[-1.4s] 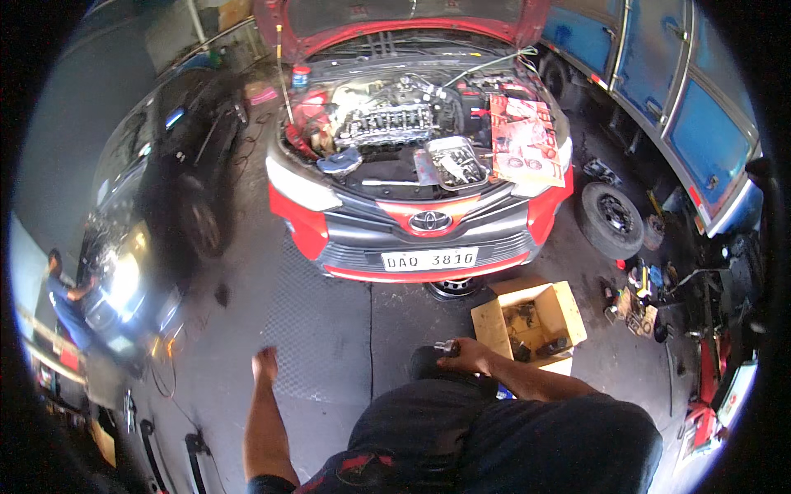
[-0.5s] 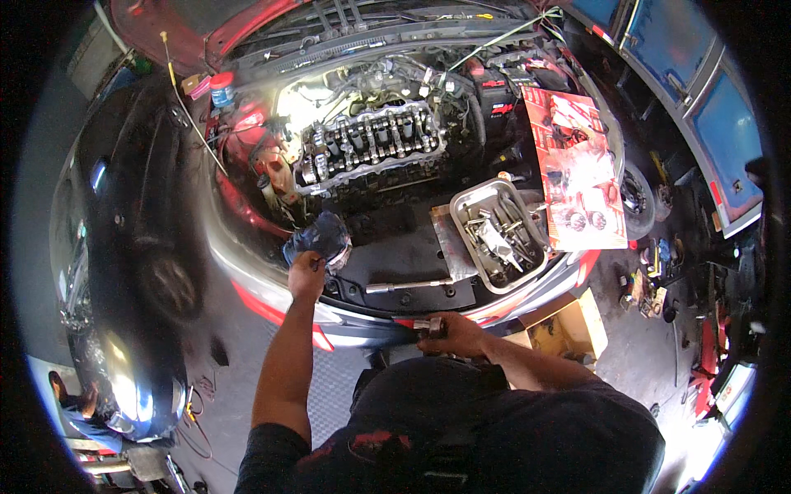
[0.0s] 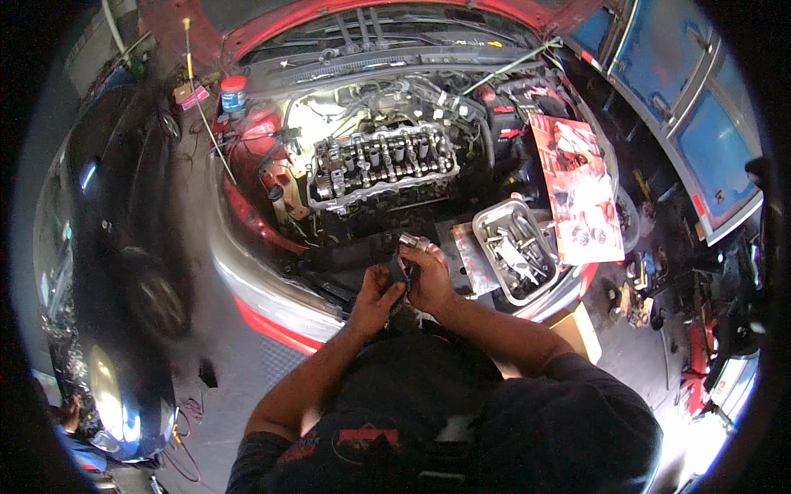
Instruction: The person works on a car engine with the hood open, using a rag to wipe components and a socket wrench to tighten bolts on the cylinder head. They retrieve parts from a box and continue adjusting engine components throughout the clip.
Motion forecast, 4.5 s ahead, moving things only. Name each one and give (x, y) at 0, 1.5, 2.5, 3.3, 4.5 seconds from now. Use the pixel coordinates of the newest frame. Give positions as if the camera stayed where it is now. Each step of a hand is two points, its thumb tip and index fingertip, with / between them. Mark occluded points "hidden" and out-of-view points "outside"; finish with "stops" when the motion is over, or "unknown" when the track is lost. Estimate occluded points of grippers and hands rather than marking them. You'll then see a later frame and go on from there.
blue rag: (398, 282) (363, 272) stops
ratchet socket wrench: (415, 243) (422, 324) (295, 146) (328, 167) (338, 177)
chrome extension bar with socket: (435, 301) (435, 301) hidden hidden (436, 247)
left hand: (398, 285)/(394, 271) (378, 315)/(366, 274) (329, 207)/(340, 214) (323, 181)/(331, 176) (330, 180)/(336, 177)
right hand: (409, 253)/(405, 248) (408, 332)/(410, 324) (309, 145)/(312, 139) (326, 154)/(327, 154) (408, 232)/(417, 232)

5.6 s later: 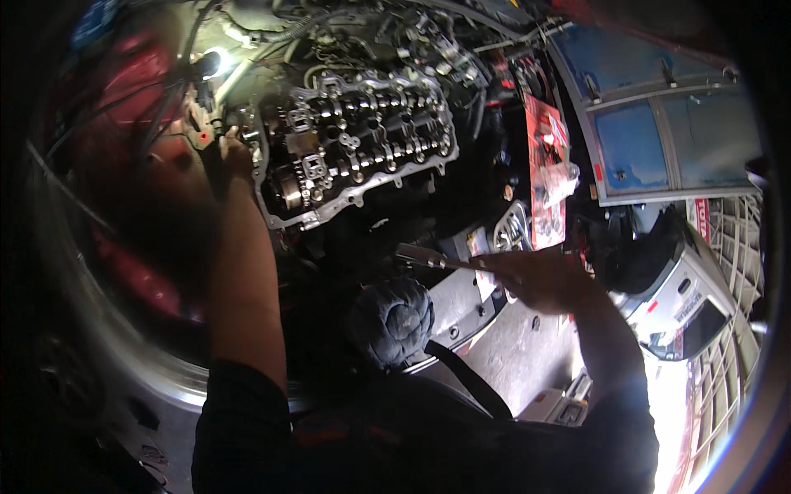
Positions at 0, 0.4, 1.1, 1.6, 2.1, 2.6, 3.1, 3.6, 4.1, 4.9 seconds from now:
ratchet socket wrench: (234, 133) (255, 126) (254, 133) (232, 142) (221, 166) (219, 162) (239, 142) (237, 138) (240, 134) (220, 148)
chrome extension bar with socket: (447, 262) (265, 87) (238, 103) (238, 101) (239, 147) (248, 177) (245, 158) (221, 64) (245, 86) (241, 110)
left hand: (242, 131)/(239, 128) (235, 132)/(247, 127) (235, 135)/(248, 129) (236, 204)/(252, 186) (251, 204)/(252, 183) (257, 202)/(253, 182) (253, 161)/(244, 153) (236, 148)/(245, 140) (236, 167)/(248, 158) (244, 194)/(259, 177)
right hand: (495, 278)/(481, 265) (295, 70)/(295, 66) (254, 69)/(260, 67) (223, 28)/(229, 65) (251, 126)/(267, 160) (270, 196)/(276, 209) (264, 141)/(277, 174) outside/(211, 13) (246, 20)/(256, 55) (259, 47)/(263, 89)

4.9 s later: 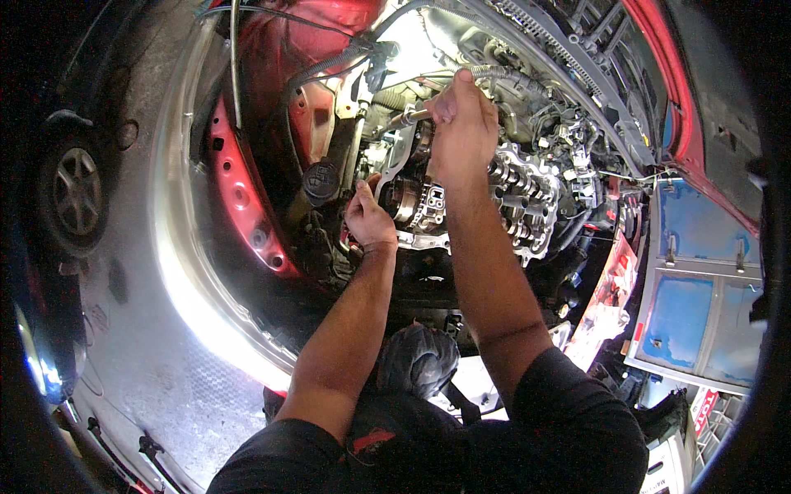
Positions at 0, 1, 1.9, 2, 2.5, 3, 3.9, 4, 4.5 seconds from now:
chrome extension bar with socket: (421, 112) (410, 138) (418, 122) (424, 113) (427, 73) (427, 61) (429, 66) (429, 60) (419, 100)
left hand: (358, 180)/(378, 175) (359, 180)/(380, 175) (379, 140)/(377, 131) (378, 140)/(376, 131) (379, 142)/(375, 130) (384, 154)/(372, 133) (392, 148)/(374, 132) (392, 149)/(376, 133) (375, 146)/(374, 143)
right hand: (467, 72)/(449, 109) (457, 123)/(440, 157) (472, 83)/(457, 115) (483, 73)/(464, 106) (467, 17)/(467, 38) (452, 6)/(446, 12) (457, 15)/(451, 26) (452, 14)/(446, 23) (458, 58)/(457, 73)

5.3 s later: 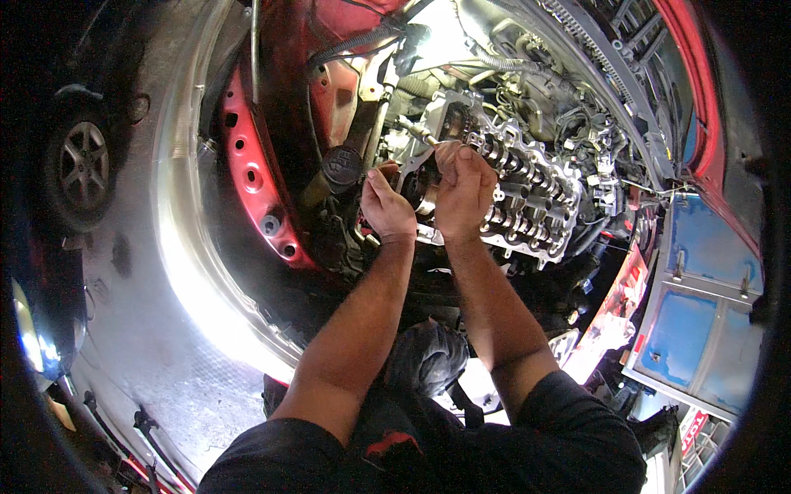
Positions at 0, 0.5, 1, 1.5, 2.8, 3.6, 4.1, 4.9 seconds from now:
ratchet socket wrench: (404, 122) (402, 121) (409, 107) (421, 107) (408, 116) (407, 116) (412, 119) (516, 286)
chrome extension bar with socket: (429, 140) (436, 125) (450, 47) (453, 74) (446, 111) (436, 131) (438, 139) (563, 320)
left hand: (371, 168)/(393, 167) (385, 115)/(390, 115) (394, 128)/(392, 127) (363, 159)/(384, 155) (377, 168)/(399, 165) (378, 166)/(398, 167) (376, 166)/(398, 166) (385, 102)/(383, 100)
right hand: (461, 143)/(452, 174) (483, 98)/(467, 132) (472, 2)/(464, 7) (481, 28)/(479, 38) (475, 99)/(473, 124) (471, 132)/(454, 160) (466, 143)/(449, 168) (573, 325)/(533, 331)

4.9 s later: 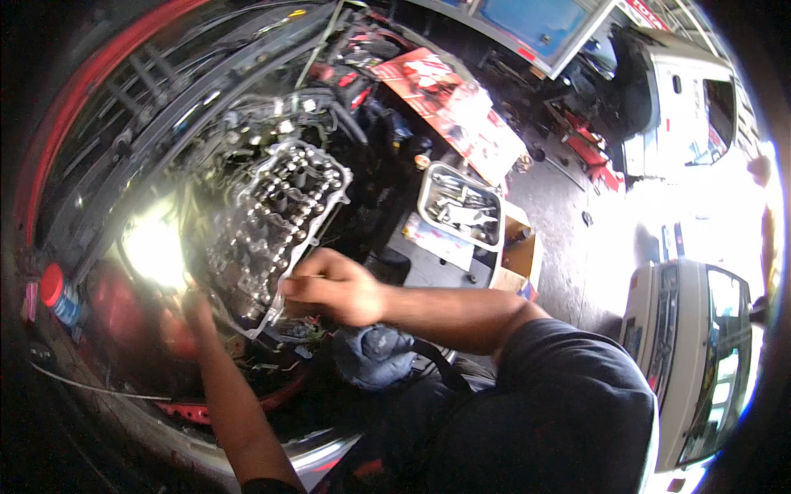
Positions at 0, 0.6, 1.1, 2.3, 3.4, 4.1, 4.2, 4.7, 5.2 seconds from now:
blue rag: (374, 356) (374, 356) (374, 356) (374, 356) (374, 356) (367, 346) (362, 367) (430, 369) (431, 321)
ratchet socket wrench: (285, 292) (401, 260) (489, 222) (405, 199) hidden hidden hidden hidden hidden
chrome extension bar with socket: (287, 287) (513, 215) (507, 253) (435, 172) hidden hidden hidden hidden hidden
left hand: (199, 295)/(199, 293) (413, 298)/(412, 292) (512, 261)/(516, 249) (423, 217)/(415, 216) (141, 165)/(138, 168) (356, 421)/(359, 410) (349, 420)/(355, 399) (408, 375)/(397, 359) (439, 347)/(426, 343)
right hand: (285, 286)/(293, 311) (499, 169)/(492, 175) (474, 232)/(465, 233) (432, 185)/(428, 171) (451, 330)/(447, 313) (382, 366)/(365, 350) (393, 389)/(370, 372) (473, 364)/(431, 338) (448, 318)/(429, 295)

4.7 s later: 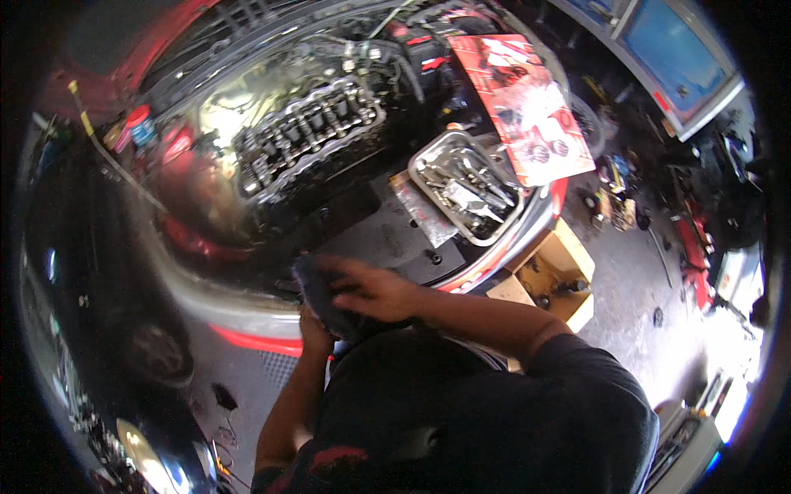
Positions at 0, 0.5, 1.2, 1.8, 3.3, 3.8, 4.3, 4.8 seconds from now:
blue rag: (321, 298) (363, 267) (367, 239) stops
LED work light: (218, 123) (218, 123) (218, 123) (220, 149) hidden hidden (213, 180) (218, 189)
left hand: (312, 296)/(321, 282) (345, 288)/(346, 282) (180, 285)/(181, 279) (199, 148)/(198, 144) (196, 184)/(201, 180) (179, 199)/(183, 195) (180, 197)/(184, 197) (181, 190)/(185, 194)
right hand: (337, 310)/(323, 261) (383, 276)/(374, 242) (303, 270)/(302, 241) (311, 277)/(307, 249) (303, 270)/(308, 242) (305, 269)/(311, 244) (318, 278)/(315, 259) (308, 279)/(312, 263)

